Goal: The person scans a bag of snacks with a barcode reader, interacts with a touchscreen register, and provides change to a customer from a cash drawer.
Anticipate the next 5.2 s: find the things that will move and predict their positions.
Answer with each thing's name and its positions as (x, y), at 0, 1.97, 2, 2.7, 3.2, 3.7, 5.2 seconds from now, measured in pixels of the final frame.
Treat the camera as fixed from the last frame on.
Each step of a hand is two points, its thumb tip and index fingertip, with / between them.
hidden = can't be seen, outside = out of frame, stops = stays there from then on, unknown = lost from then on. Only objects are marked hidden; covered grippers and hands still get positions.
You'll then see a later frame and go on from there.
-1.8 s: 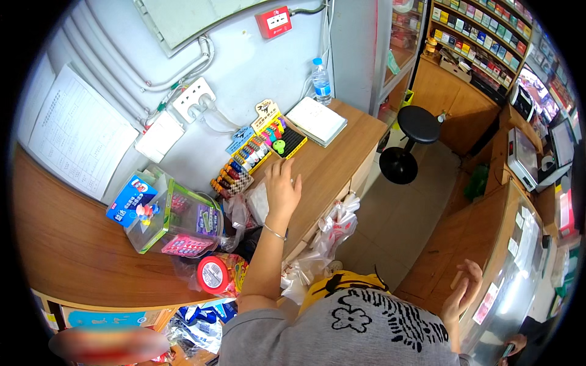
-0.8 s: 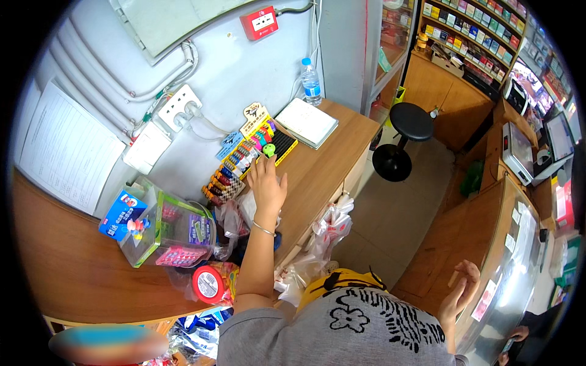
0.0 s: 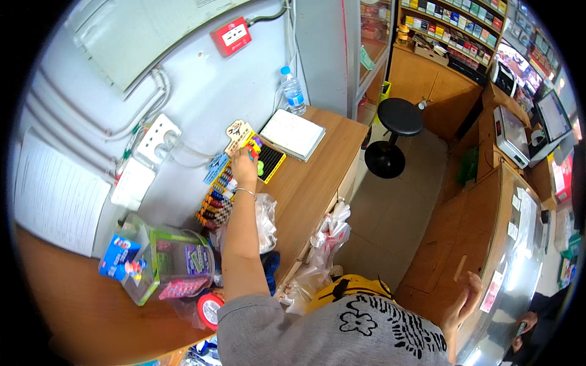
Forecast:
small red lighter: (251, 156) hidden hidden (521, 302) stops
left hand: (256, 158)/(248, 150) (378, 189)/(375, 187) (378, 189)/(375, 187) (437, 117)/(438, 119) (441, 105)/(440, 107) (486, 93)/(488, 94) (500, 107)/(503, 108)
right hand: (469, 289)/(469, 279) (504, 316)/(506, 320) (503, 315)/(506, 320) (545, 165)/(548, 163) (545, 131)/(550, 131) (547, 136)/(551, 137) (543, 122)/(548, 124)

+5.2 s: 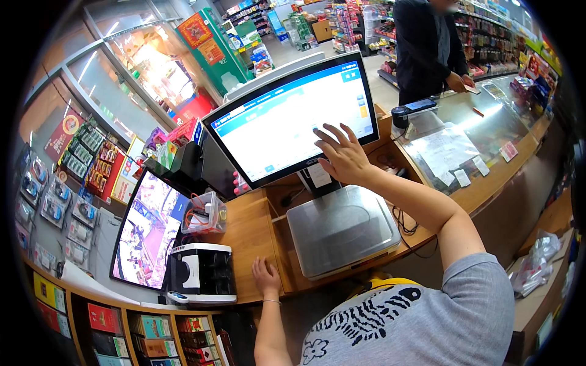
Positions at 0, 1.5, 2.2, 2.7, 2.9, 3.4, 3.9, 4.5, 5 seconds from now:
right hand: (322, 160)/(320, 145) (319, 140)/(313, 126) (455, 177)/(462, 170) (459, 191)/(466, 184) stops

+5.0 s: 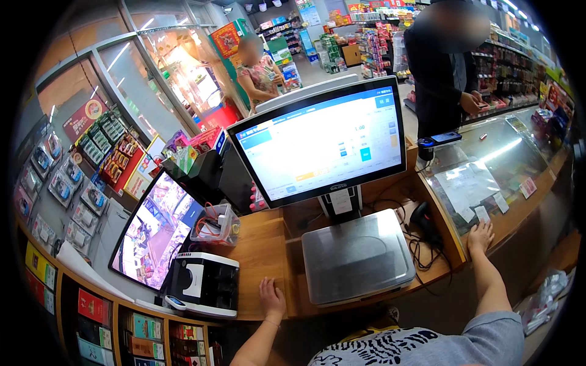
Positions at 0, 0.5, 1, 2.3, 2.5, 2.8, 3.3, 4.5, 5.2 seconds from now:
left hand: (278, 289)/(273, 279) (277, 289)/(272, 280) (273, 287)/(269, 278) (270, 288)/(266, 278) (270, 290)/(265, 281) (272, 290)/(267, 281) (272, 288)/(267, 279) (314, 98)/(307, 57) (274, 77)/(261, 84)

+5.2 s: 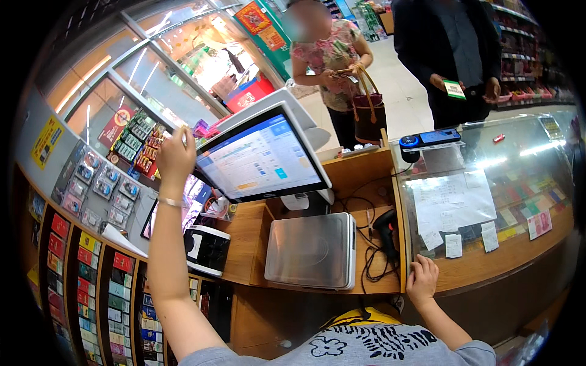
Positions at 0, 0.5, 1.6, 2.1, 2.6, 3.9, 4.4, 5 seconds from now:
left hand: (188, 131)/(186, 135) (247, 256)/(242, 250) (253, 260)/(251, 252) (254, 259)/(252, 251) (253, 259)/(251, 251) (252, 259)/(251, 251) (252, 260)/(250, 252) (277, 216)/(276, 207)
right hand: (414, 272)/(415, 265) (423, 265)/(426, 254) (430, 261)/(438, 248) (433, 258)/(439, 247) stops

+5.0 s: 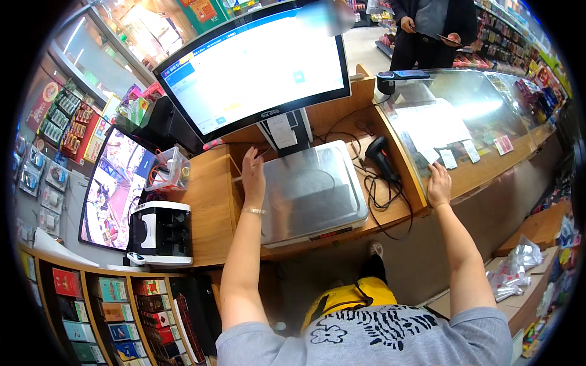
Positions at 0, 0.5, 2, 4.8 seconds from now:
white paper receipt: (282, 132) (282, 144) (283, 361) hidden
left hand: (259, 157)/(254, 148) (278, 154)/(280, 159) (289, 365)/(291, 361) unknown
right hand: (433, 177)/(431, 166) (432, 178)/(431, 166) (416, 158)/(420, 152) unknown

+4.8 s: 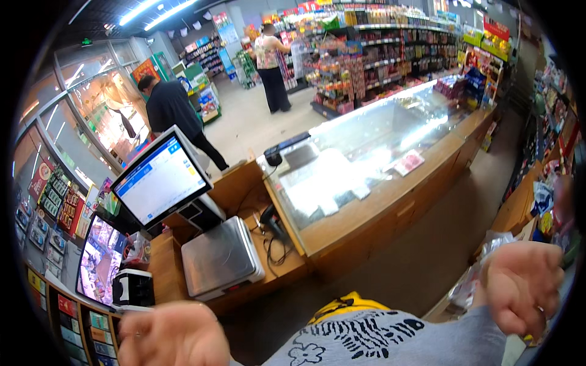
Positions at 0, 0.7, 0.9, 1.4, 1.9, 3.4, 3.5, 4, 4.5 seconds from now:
left hand: outside (309, 222)/(307, 210) (310, 222)/(307, 211) (308, 225)/(307, 215) (306, 226)/(306, 215) (295, 222)/(288, 213) stops
right hand: (508, 321)/(525, 304) (450, 188)/(449, 185) (445, 163)/(445, 162) (428, 148)/(434, 144) stops

